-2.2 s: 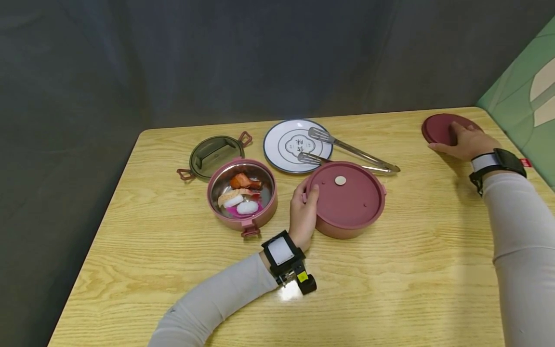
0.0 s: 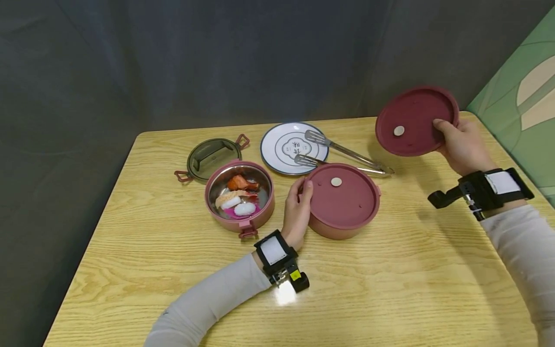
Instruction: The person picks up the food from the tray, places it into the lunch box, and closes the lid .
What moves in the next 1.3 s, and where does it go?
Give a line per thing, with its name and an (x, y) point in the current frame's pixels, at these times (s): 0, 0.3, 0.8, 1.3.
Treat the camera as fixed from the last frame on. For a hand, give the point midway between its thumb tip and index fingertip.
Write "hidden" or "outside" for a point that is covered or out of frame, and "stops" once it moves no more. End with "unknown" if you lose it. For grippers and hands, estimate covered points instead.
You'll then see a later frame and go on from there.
round maroon lid with white valve: hidden hidden (312, 169) (272, 183)
left hand: (312, 178) (305, 173) (278, 149) (245, 158)

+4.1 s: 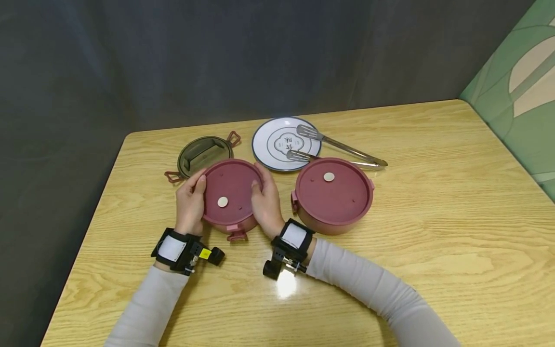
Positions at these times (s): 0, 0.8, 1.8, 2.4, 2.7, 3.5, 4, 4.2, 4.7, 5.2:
round maroon lid with white valve: (231, 192) (234, 207) (237, 208) (239, 207) (239, 207) (241, 207) (243, 206) (243, 206) (236, 201) (249, 160)
pink steel-lined lunch box tier with food: (232, 204) (236, 218) (238, 219) (239, 219) (240, 219) (242, 219) (244, 217) (244, 218) (237, 213) (250, 177)
left hand: (211, 172) (229, 175) (211, 187) (216, 187) (218, 186) (214, 193) (218, 191) (217, 192) (210, 185) (219, 140)
right hand: (262, 171) (252, 172) (271, 178) (270, 180) (272, 181) (272, 180) (275, 182) (275, 182) (271, 175) (294, 133)

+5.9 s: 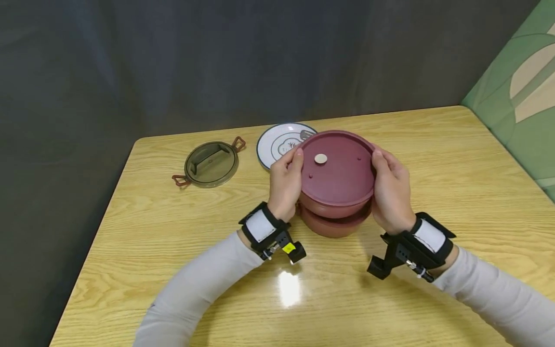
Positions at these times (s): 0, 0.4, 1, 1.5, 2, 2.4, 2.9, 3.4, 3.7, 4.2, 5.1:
round maroon lid with white valve: (336, 168) (344, 172) (343, 173) (339, 175) (308, 177) (285, 178) stops
pink steel-lined lunch box tier with food: (336, 185) (341, 190) (341, 191) (337, 193) (307, 195) (285, 196) stops
pink lunch box tier with maroon lid: (335, 209) (335, 209) (335, 209) (335, 209) (305, 215) (285, 217) stops
left hand: (307, 145) (315, 151) (316, 152) (312, 154) (282, 157) (259, 159) (241, 171) (251, 179) (243, 182) (241, 190) (254, 176)
right hand: (376, 146) (382, 150) (381, 154) (376, 156) (346, 157) (323, 158) (338, 167) (331, 173) (337, 176) (335, 179) (322, 166)

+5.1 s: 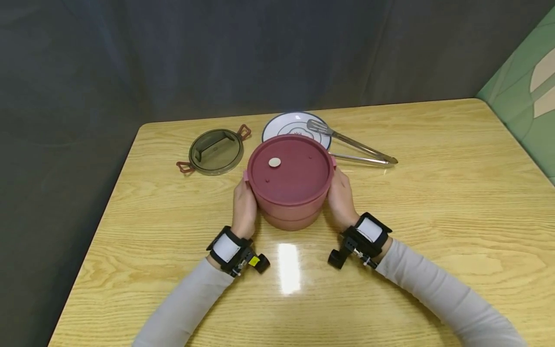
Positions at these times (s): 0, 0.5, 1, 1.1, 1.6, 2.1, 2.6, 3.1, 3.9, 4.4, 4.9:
left hand: (259, 166) (261, 166) (261, 167) (261, 167) (262, 167) (263, 166) (264, 168) (255, 162) (178, 152) (188, 159) (190, 160)
right hand: (329, 159) (330, 158) (332, 162) (332, 162) (331, 164) (330, 166) stops

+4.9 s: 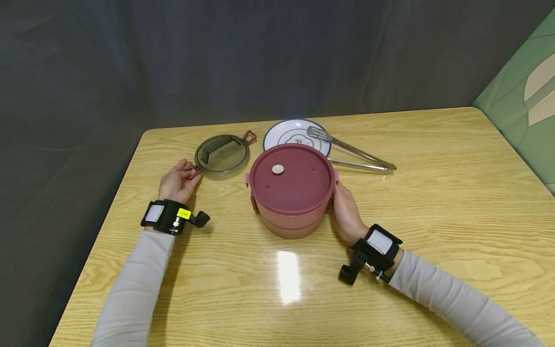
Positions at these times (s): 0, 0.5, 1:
left hand: (193, 164) (204, 165) (204, 158)

